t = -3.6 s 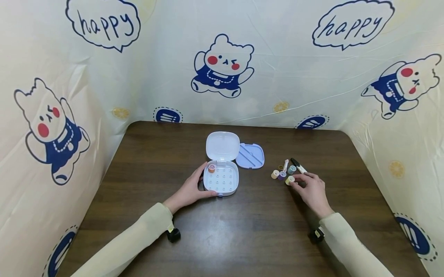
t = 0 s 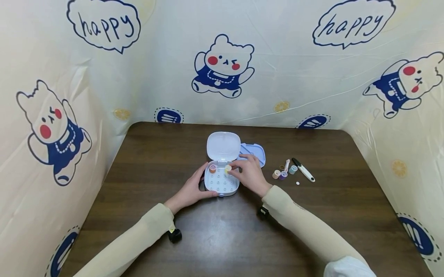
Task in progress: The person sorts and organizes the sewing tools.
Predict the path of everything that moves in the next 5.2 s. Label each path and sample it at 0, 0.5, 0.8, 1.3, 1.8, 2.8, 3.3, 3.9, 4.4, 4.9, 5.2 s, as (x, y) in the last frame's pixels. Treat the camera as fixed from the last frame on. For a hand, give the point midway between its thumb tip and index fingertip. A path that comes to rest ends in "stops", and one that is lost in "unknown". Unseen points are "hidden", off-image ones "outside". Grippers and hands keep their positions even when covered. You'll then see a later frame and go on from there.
yellow thread spool: (228, 169) (223, 169) (221, 169) stops
right hand: (222, 169) (217, 169) (215, 169) (214, 169) (213, 170) (220, 169) (228, 169) (241, 170) (253, 171) (263, 172) (271, 171)

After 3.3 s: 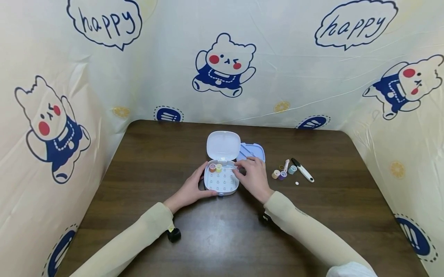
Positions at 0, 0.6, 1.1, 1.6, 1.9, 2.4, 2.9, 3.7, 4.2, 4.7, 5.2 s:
right hand: (228, 169) (241, 170) (253, 171) (263, 172) (271, 171) (283, 170) (289, 170) (288, 171) stops

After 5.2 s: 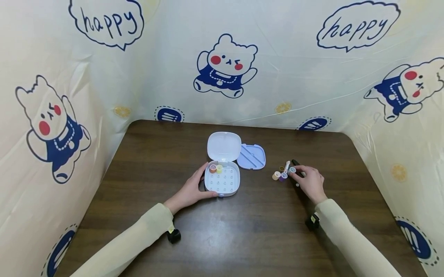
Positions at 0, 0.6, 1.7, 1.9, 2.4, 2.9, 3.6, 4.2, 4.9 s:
teal thread spool: (292, 171) (292, 171) (271, 170) (267, 169) (258, 169) (250, 168) (236, 168) (229, 169) (227, 169)
right hand: (286, 171) (287, 171) (265, 171) (261, 171) (252, 170) (243, 169) (229, 169) (222, 170) (220, 169)

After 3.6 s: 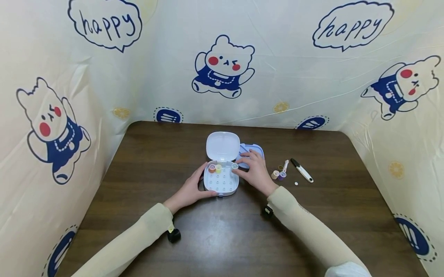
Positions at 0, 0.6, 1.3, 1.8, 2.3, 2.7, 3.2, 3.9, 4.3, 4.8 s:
teal thread spool: (234, 167) (228, 169) stops
right hand: (228, 168) (221, 169) (219, 169) (218, 169) (219, 170) (227, 169) (242, 168) (263, 175) (275, 176) (278, 176)

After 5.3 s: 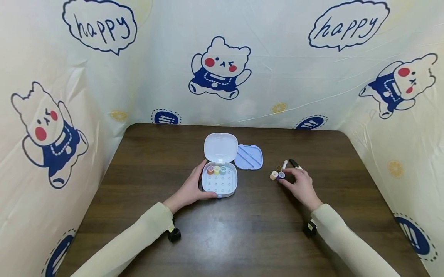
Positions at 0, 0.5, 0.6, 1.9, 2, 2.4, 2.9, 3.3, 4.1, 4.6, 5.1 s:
purple thread spool: (280, 177) (280, 177) (280, 177) (280, 171) (278, 171) (266, 171) (253, 169) (247, 168) (236, 168) (231, 168) (229, 169)
right hand: (275, 176) (275, 176) (275, 177) (275, 173) (273, 172) (260, 172) (247, 170) (242, 169) (230, 168) (226, 169) (223, 169)

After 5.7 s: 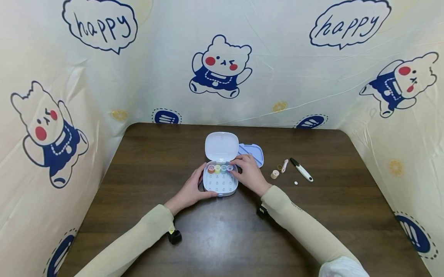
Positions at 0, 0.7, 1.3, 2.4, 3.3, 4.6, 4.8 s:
right hand: (223, 169) (223, 168) (231, 168) (256, 170) (270, 173) stops

